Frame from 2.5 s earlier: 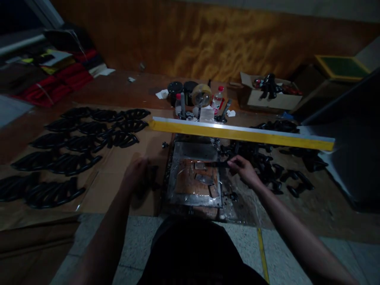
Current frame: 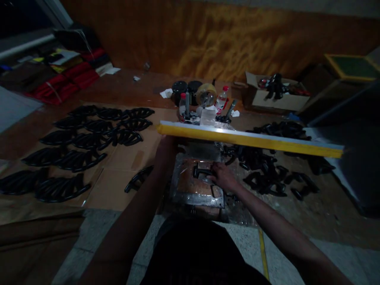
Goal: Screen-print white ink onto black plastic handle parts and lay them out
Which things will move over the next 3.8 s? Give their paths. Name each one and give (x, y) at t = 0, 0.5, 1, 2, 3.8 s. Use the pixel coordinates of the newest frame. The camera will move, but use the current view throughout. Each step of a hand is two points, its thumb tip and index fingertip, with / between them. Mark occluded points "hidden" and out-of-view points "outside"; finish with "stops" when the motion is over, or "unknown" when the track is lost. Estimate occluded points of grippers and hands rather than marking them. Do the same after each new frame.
aluminium screen-printing frame: (232, 138) (224, 133) (224, 133) (224, 133) (210, 173)
bunch of black plastic handles: (138, 180) (140, 180) (140, 181) (133, 157) (121, 152)
black plastic handle: hidden (236, 160) (209, 173) (157, 166) (157, 166)
right hand: (211, 172)/(213, 171) (230, 175)/(223, 174) (215, 173)/(208, 168) (148, 182)/(147, 180) (240, 147)/(238, 143)

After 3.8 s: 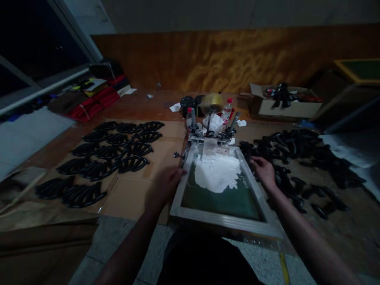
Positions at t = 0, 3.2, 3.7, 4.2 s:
small ink squeegee: (210, 149) (210, 149) (210, 149) (208, 188)
left hand: (181, 170)/(186, 170) (179, 166)/(186, 169) (187, 183)/(186, 176) (187, 184)/(187, 177)
right hand: (246, 157)/(244, 153) (235, 170)/(230, 174) (223, 159)/(223, 146) (215, 192)/(208, 193)

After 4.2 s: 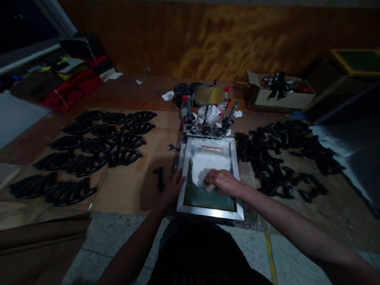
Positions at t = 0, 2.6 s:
aluminium screen-printing frame: (210, 176) (220, 173)
small ink squeegee: (207, 181) (208, 139)
left hand: (184, 176)/(183, 170) (176, 159)/(184, 159)
right hand: (213, 184)/(206, 185) (235, 162)/(232, 167)

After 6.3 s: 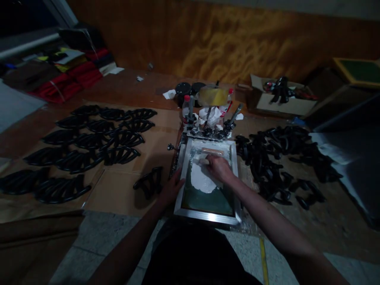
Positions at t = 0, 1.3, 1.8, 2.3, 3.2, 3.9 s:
aluminium screen-printing frame: (208, 179) (237, 140) (210, 142) (210, 142) (216, 180) (210, 178)
small ink squeegee: (205, 162) (216, 122) (216, 122) (216, 122) (216, 122) (207, 182)
left hand: (183, 179)/(182, 168) (176, 132)/(183, 132) unknown
right hand: (208, 167)/(206, 164) (212, 179)/(215, 175) (230, 175)/(224, 173) (249, 155)/(249, 154) unknown

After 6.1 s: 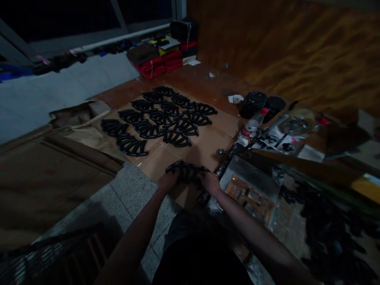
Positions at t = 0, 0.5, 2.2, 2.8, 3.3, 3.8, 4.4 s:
aluminium screen-printing frame: (332, 176) (332, 176) (332, 176) (332, 176) (324, 190) (284, 222) (259, 209)
small ink squeegee: hidden hidden (305, 161) (305, 161) (305, 161) (305, 161) (261, 218)
bunch of black plastic handles: (187, 171) (187, 170) (226, 122) stops
black plastic handle: hidden hidden hidden outside (267, 209) (236, 199) (204, 189)
left hand: (178, 173)/(176, 175) (193, 183)/(191, 171) unknown

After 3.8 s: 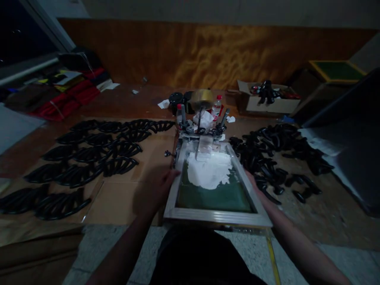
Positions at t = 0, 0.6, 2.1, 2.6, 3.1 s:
aluminium screen-printing frame: (211, 179) (205, 180) (219, 144) (219, 144) (209, 180)
small ink squeegee: (205, 147) (201, 186) (204, 128) stops
black plastic handle: (189, 184) (159, 194) hidden (154, 187) (154, 187)
black plastic handle: hidden hidden (226, 175) (212, 177) hidden
left hand: (174, 169)/(179, 170) (181, 184)/(180, 176) unknown
right hand: (235, 168)/(232, 165) (207, 186)/(203, 188) (228, 183)/(223, 181) (218, 180)/(212, 174) (238, 162)/(234, 158)

